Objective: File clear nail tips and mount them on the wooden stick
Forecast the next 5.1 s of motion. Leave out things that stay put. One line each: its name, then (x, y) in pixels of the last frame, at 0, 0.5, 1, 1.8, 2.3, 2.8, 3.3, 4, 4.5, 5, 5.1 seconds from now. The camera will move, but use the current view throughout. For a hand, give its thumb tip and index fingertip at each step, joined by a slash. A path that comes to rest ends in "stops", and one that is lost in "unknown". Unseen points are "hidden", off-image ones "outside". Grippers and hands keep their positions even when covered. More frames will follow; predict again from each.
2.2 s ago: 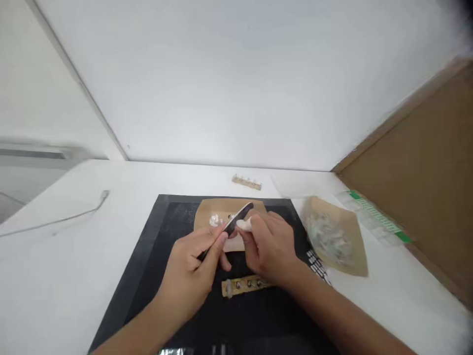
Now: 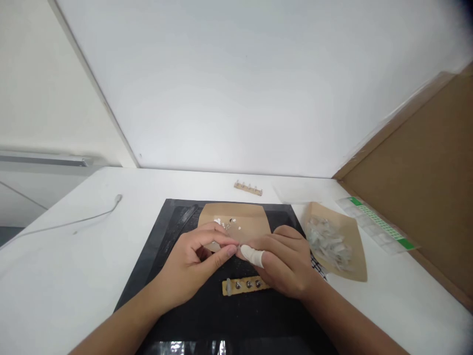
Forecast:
clear nail tip: (239, 249) (243, 255) (246, 257) (242, 275) (238, 283) (239, 284) (240, 286) (242, 285) (238, 285) stops
left hand: (234, 247)/(241, 249) (240, 257)/(243, 245) (244, 257)/(235, 231) (220, 238)/(237, 224) (219, 243)/(231, 231) (229, 270)/(242, 262) (240, 293)/(238, 294) (240, 289)/(242, 291) (236, 276)/(237, 280) (233, 272)/(236, 275) (233, 272)/(236, 275)
right hand: (252, 252)/(253, 260) (263, 262)/(269, 279) (244, 269)/(260, 259) (247, 286)/(249, 270) (243, 295)/(244, 282) (240, 299)/(246, 278) (241, 298)/(250, 280) (244, 299)/(250, 280) (248, 290)/(256, 299) unknown

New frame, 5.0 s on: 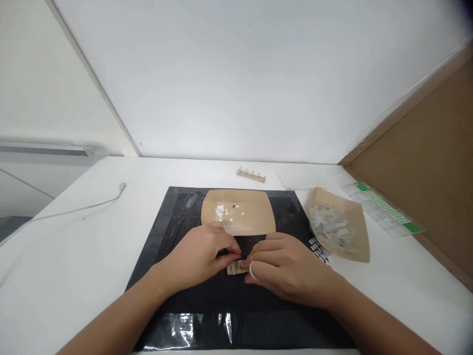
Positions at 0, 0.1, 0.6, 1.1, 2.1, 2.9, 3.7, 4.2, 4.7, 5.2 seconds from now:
left hand: (237, 254)/(240, 257) (237, 254)/(240, 257) (238, 259)/(241, 262) (236, 261)/(239, 267) (234, 263)/(241, 266) (233, 266)/(237, 269) (234, 266)/(239, 269) (241, 262)/(240, 264) (240, 239)/(245, 251) (230, 229)/(237, 235)

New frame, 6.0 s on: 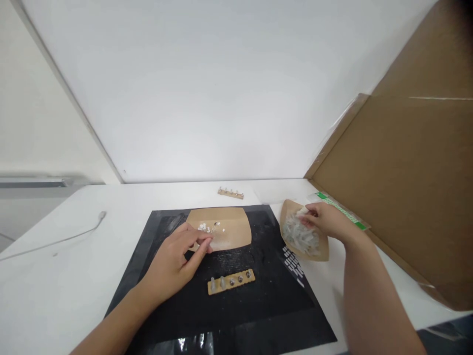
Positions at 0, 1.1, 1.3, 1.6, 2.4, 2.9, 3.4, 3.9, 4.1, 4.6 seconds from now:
black nail file: (162, 240) (162, 240) (162, 240) (162, 240) (162, 240) (162, 240) (162, 240) (155, 259) (161, 246) (227, 216)
clear nail tip: (300, 218) (233, 253) (232, 252) (225, 250) (221, 244) (239, 232) (250, 226) (245, 228) (245, 223) (236, 215)
left hand: (206, 242)/(211, 246) (223, 262)/(235, 251) (224, 258)/(234, 253) (221, 254)/(225, 246) (221, 247)/(225, 238) (201, 240)/(203, 231) (153, 244)/(146, 242) (161, 246)/(159, 246) (161, 241)/(159, 244) (220, 219)/(228, 213)
right hand: (299, 216)/(307, 223) (231, 255)/(241, 267) (230, 257)/(240, 266) (224, 254)/(227, 258) (226, 250)/(233, 252) (240, 232)/(243, 236) (257, 221)/(254, 233) (251, 226)/(251, 237) (248, 223)/(250, 234) (243, 214)/(249, 226)

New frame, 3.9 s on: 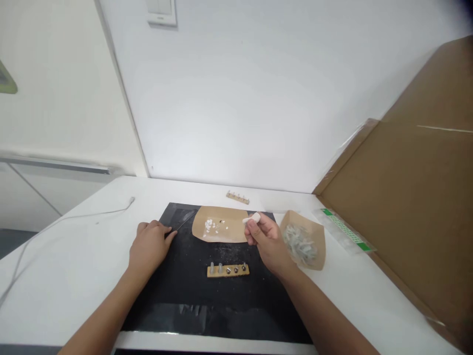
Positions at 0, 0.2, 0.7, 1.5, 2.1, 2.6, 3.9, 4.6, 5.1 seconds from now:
black nail file: (171, 235) (178, 225) (231, 206) (223, 207) (221, 208) (223, 209) (219, 213) (219, 209) (218, 203)
clear nail tip: (245, 221) (246, 219) (239, 211) (242, 208) (241, 209) (241, 209) (235, 215) (228, 219) (239, 210)
left hand: (175, 230)/(172, 232) (176, 226)/(173, 229) (226, 212)/(233, 210) (224, 218)/(226, 227) (223, 219)/(229, 223) (225, 221)/(234, 220) (226, 222)/(233, 218) (223, 220)/(231, 220) (221, 218)/(228, 206)
right hand: (250, 219)/(249, 230) (248, 218)/(249, 229) (245, 211)/(250, 221) (245, 207)/(248, 212) (245, 209)/(246, 216) (245, 209)/(246, 213) (239, 215)/(243, 222) (233, 216)/(238, 224) (240, 211)/(242, 214)

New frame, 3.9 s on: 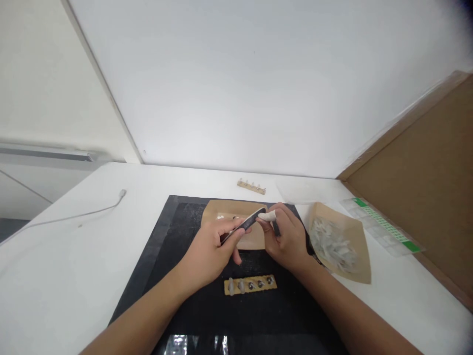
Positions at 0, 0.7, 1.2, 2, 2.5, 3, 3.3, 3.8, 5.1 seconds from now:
black nail file: (243, 226) (242, 223) (241, 217) (246, 227) (244, 226) (245, 225) (243, 221) (242, 215) (248, 226)
clear nail tip: (257, 218) (249, 224) (264, 213) (254, 219) (251, 218) (250, 221) (265, 212) (261, 223) (256, 223)
left hand: (246, 229)/(254, 221) (243, 228)/(252, 225) (241, 225)/(248, 208) (249, 233)/(258, 228) (246, 231)/(255, 230) (246, 233)/(255, 225) (241, 228)/(253, 213) (236, 227)/(249, 206) (249, 233)/(258, 233)
right hand: (262, 218)/(269, 228) (256, 220)/(264, 232) (266, 215)/(269, 218) (259, 219)/(269, 233) (254, 219)/(266, 234) (254, 220)/(263, 231) (265, 214)/(270, 214) (259, 231)/(265, 226) (260, 227)/(265, 235)

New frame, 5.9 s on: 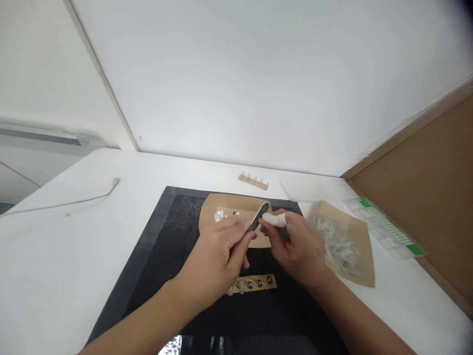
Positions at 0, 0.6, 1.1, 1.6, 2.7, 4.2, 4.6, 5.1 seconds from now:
clear nail tip: (260, 220) (254, 226) (249, 224) (246, 225) (246, 225) (256, 213) (254, 218) (259, 216)
left hand: (253, 233)/(260, 245) (251, 233)/(254, 253) (247, 231)/(249, 250) (245, 227)/(248, 244) (247, 225)/(246, 249) (248, 229)/(238, 263) (247, 231)/(239, 259) (246, 229)/(246, 251)

